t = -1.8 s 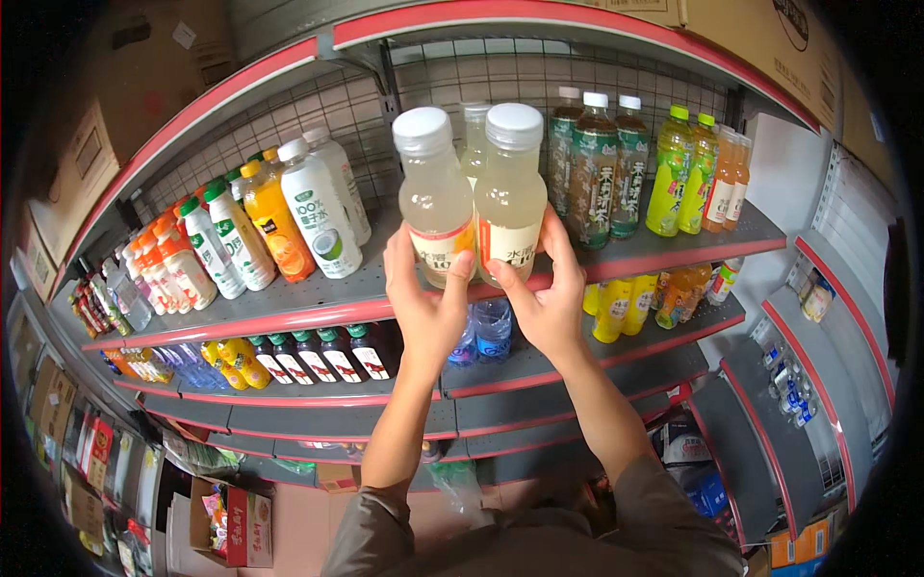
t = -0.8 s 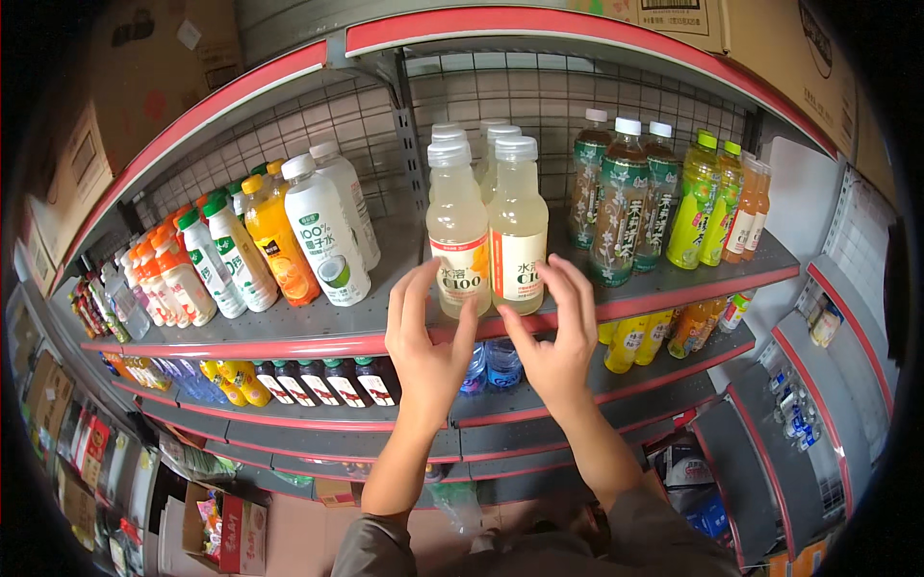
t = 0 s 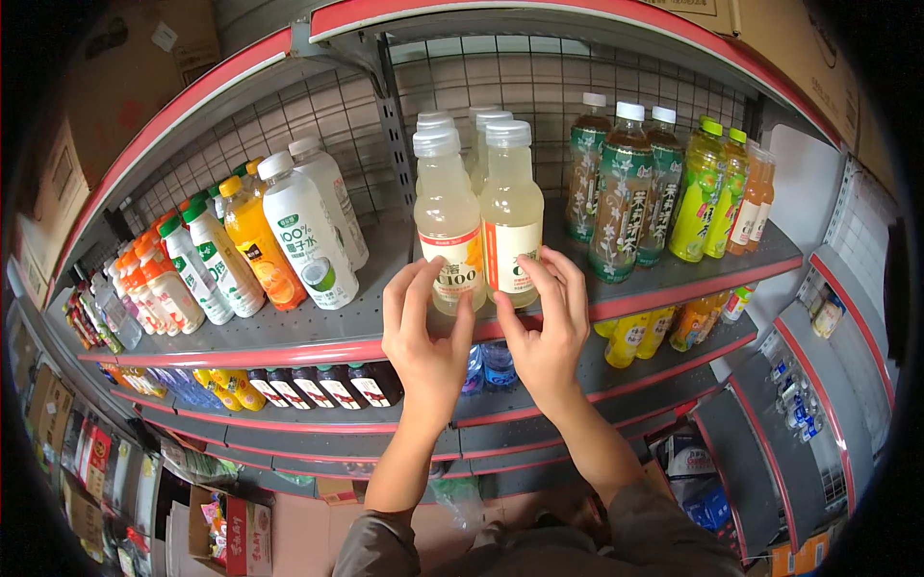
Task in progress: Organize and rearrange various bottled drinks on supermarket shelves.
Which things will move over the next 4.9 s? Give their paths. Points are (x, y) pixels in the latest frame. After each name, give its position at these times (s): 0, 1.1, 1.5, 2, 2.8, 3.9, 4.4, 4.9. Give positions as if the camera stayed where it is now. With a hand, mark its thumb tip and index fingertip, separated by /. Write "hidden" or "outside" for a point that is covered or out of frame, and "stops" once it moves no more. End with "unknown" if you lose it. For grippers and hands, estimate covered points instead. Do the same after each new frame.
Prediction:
pale C100 bottle with cream label: (511, 219) (510, 206) (453, 216) stops
jasmine tea bottle with dark green label: (621, 195) (621, 195) (621, 195) (621, 195) (607, 191) (584, 395) (548, 357) (552, 355)
jasmine tea bottle with dark green label: (660, 189) (660, 189) (660, 189) (660, 189) (650, 188) (640, 372) (589, 351) (590, 347)
left hand: (461, 298)/(438, 263) (461, 280)/(441, 247) (466, 282)/(441, 249) (518, 301)/(506, 274) (618, 248)/(576, 202) (571, 422)/(549, 382) (554, 390)/(528, 358) (555, 396)/(529, 369)
right hand: (504, 295)/(526, 258) (507, 281)/(523, 245) (510, 295)/(529, 254) (641, 328)/(662, 304) (636, 245)/(667, 200) (603, 406)/(622, 376) (581, 383)/(595, 350) (580, 391)/(602, 358)

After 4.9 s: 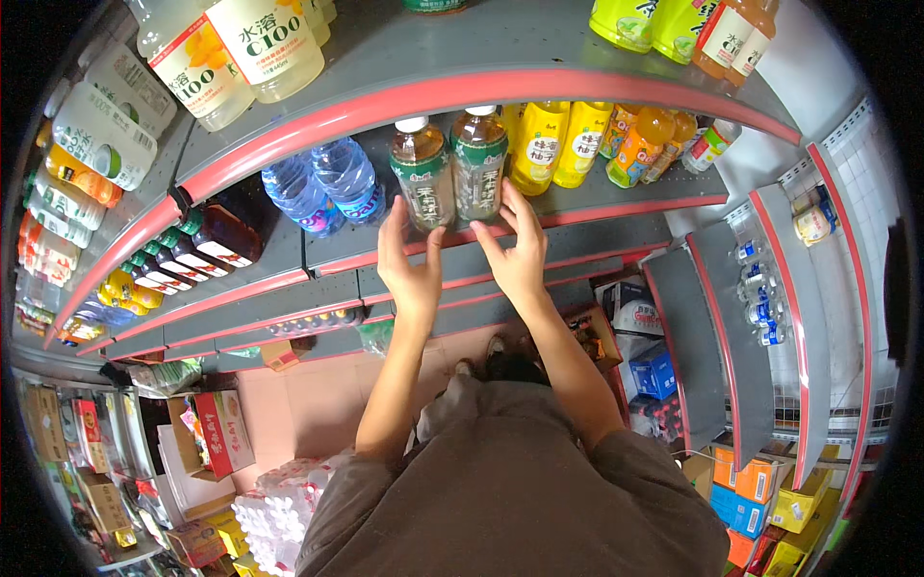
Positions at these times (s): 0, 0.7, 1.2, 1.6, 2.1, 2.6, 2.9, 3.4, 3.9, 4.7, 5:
jasmine tea bottle with dark green label: (423, 176) (419, 148) (418, 142) (415, 145) (415, 145) (415, 145) (415, 145) hidden hidden hidden hidden
jasmine tea bottle with dark green label: (478, 164) (470, 142) (462, 136) (460, 137) (460, 137) (460, 137) (460, 137) (460, 137) (460, 137) (462, 139) (461, 146)
jasmine tea bottle with dark green label: (435, 4) (435, 4) (435, 4) (435, 4) outside outside (465, 228) (426, 180) (426, 170) stops
left hand: (441, 229)/(399, 196) (432, 186)/(401, 160) (431, 169)/(401, 147) (464, 213)/(455, 183) outside (438, 105)/outside (450, 281)/(403, 241) (434, 231)/(399, 194) (433, 211)/(400, 184) (440, 211)/(397, 178) (438, 210)/(396, 176)
right hand: (475, 224)/(505, 181) (472, 184)/(494, 144) (467, 165)/(488, 130) (484, 203)/(489, 177) outside (450, 79)/(500, 1) (452, 280)/(474, 226) (433, 224)/(452, 177) (432, 210)/(453, 164) (457, 159)/(488, 117) (458, 177)/(494, 133)

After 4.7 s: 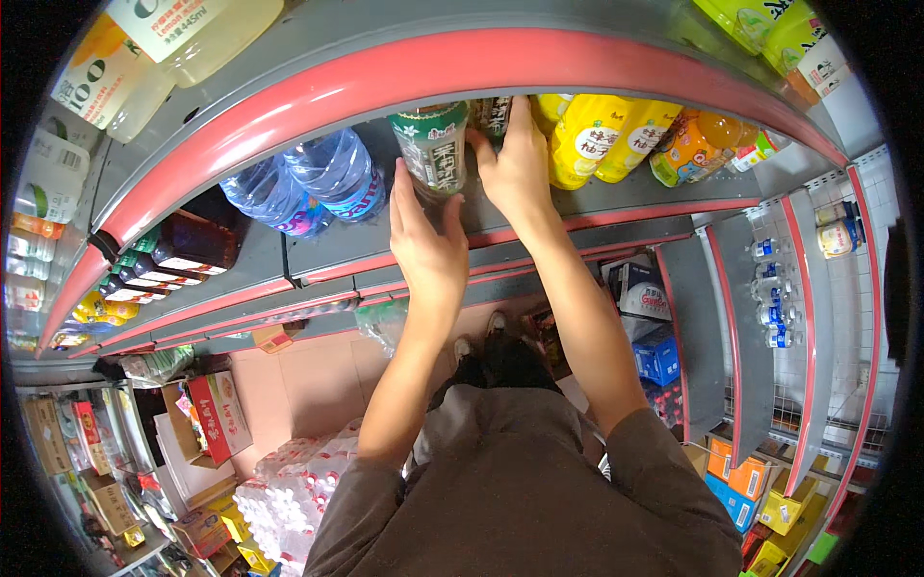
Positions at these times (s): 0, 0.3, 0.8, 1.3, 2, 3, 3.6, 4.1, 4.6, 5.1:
jasmine tea bottle with dark green label: (492, 118) (498, 132) (496, 139) stops
left hand: (452, 200)/(399, 161) (449, 197)/(398, 157) (448, 190)/(400, 150) (448, 189)/(397, 150) (446, 205)/(405, 172) (551, 259)/(545, 258) (737, 62)/outside (718, 21)/outside outside outside
right hand: (472, 135)/(512, 86) (474, 158)/(522, 107) (473, 170)/(527, 122) (474, 175)/(530, 129) (489, 206)/(527, 170) (649, 223)/(690, 216) (750, 57)/(781, 50) (727, 39)/(756, 29) (700, 18)/outside (645, 6)/outside

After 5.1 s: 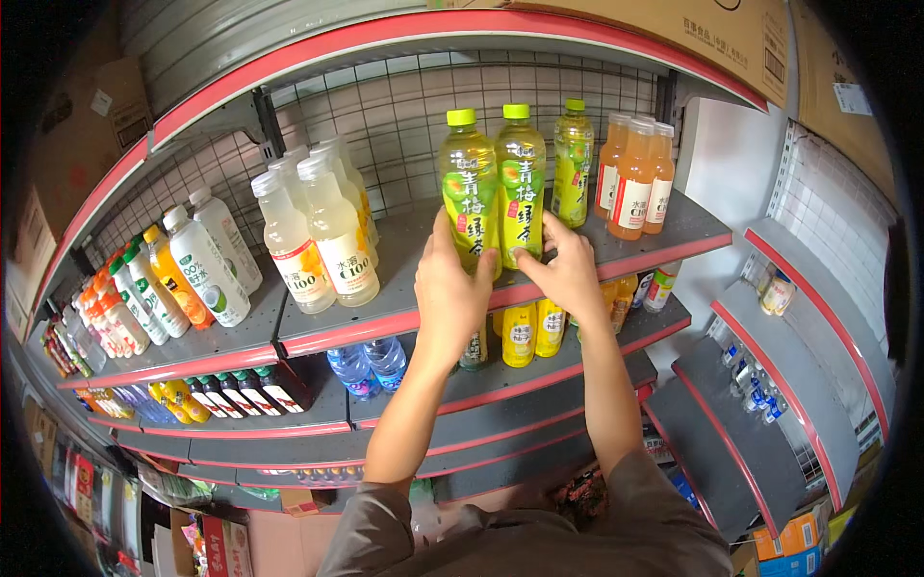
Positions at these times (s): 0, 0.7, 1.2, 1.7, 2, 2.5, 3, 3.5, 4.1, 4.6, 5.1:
lime-green plum tea bottle: (469, 195) (440, 200) (441, 199) (442, 199) (443, 197) (499, 188) (554, 178) (552, 187) stops
lime-green plum tea bottle: (520, 189) (497, 193) (497, 193) (498, 193) (500, 192) (550, 186) (595, 178) (592, 175) (596, 185) stops
left hand: (490, 256)/(451, 208) (469, 262)/(417, 216) (470, 264)/(414, 217) (470, 265)/(415, 217) (470, 263)/(419, 216) (520, 251)/(475, 208) (575, 240)/(536, 209) (572, 243)/(527, 191) (590, 397)/(591, 371) (524, 492)/(515, 449) (521, 493)/(518, 451)
right hand: (518, 254)/(526, 219) (489, 264)/(516, 219) (488, 267)/(516, 218) (488, 268)/(519, 216) (490, 265)/(523, 215) (538, 251)/(568, 210) (585, 238)/(610, 203) (605, 237)/(623, 211) (575, 281)/(582, 264) (549, 294)/(563, 271) (565, 397)/(571, 385)

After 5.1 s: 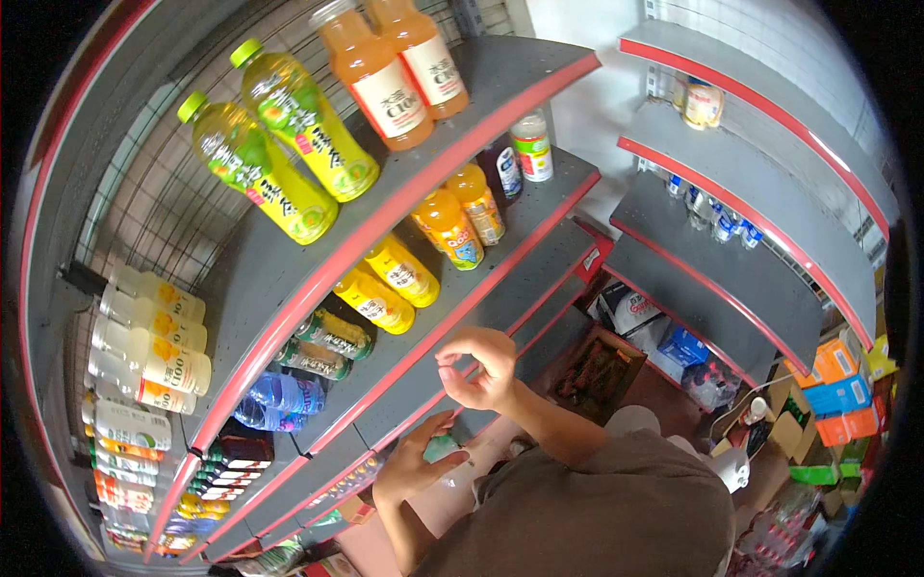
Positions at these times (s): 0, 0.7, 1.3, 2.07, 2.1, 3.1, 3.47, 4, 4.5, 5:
left hand: (469, 459)/(450, 414) (448, 469)/(422, 445) (383, 518)/(366, 504) (325, 543)/(316, 533) (329, 546)/(321, 537) outside outside (243, 570)/(245, 565) stops
right hand: (436, 368)/(437, 351) (458, 455)/(439, 437) (409, 494)/(397, 473) (323, 522)/(313, 513) (320, 526)/(311, 518) (251, 559)/(245, 553) (217, 546)/(212, 542) (215, 554)/(205, 549) (228, 567)/(214, 553) outside/(232, 560)

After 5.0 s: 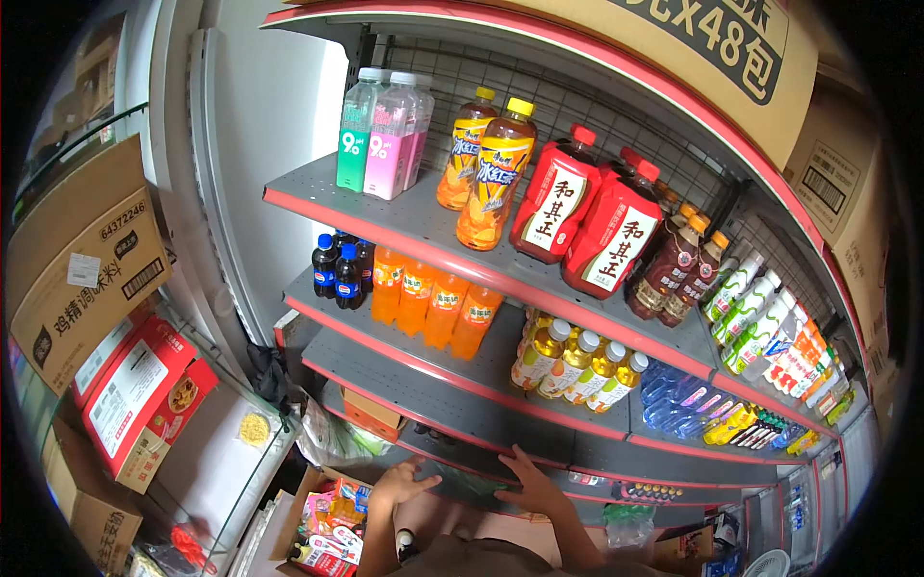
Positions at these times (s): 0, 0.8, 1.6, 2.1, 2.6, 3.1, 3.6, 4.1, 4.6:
left hand: (439, 481)/(419, 460) (422, 483)/(406, 468) (428, 492)/(413, 472) (457, 498)/(441, 478) (521, 529)/(504, 503) (579, 548)/(565, 524) (599, 538)/(589, 519) (638, 521)/(632, 513) (675, 530)/(669, 521)
right hand: (494, 497)/(501, 456) (476, 502)/(477, 463) (491, 518)/(497, 486) (526, 528)/(535, 499) (578, 560)/(586, 535) outside/(615, 559) (623, 568)/(629, 557) (647, 539)/(655, 526) (682, 542)/(684, 531)

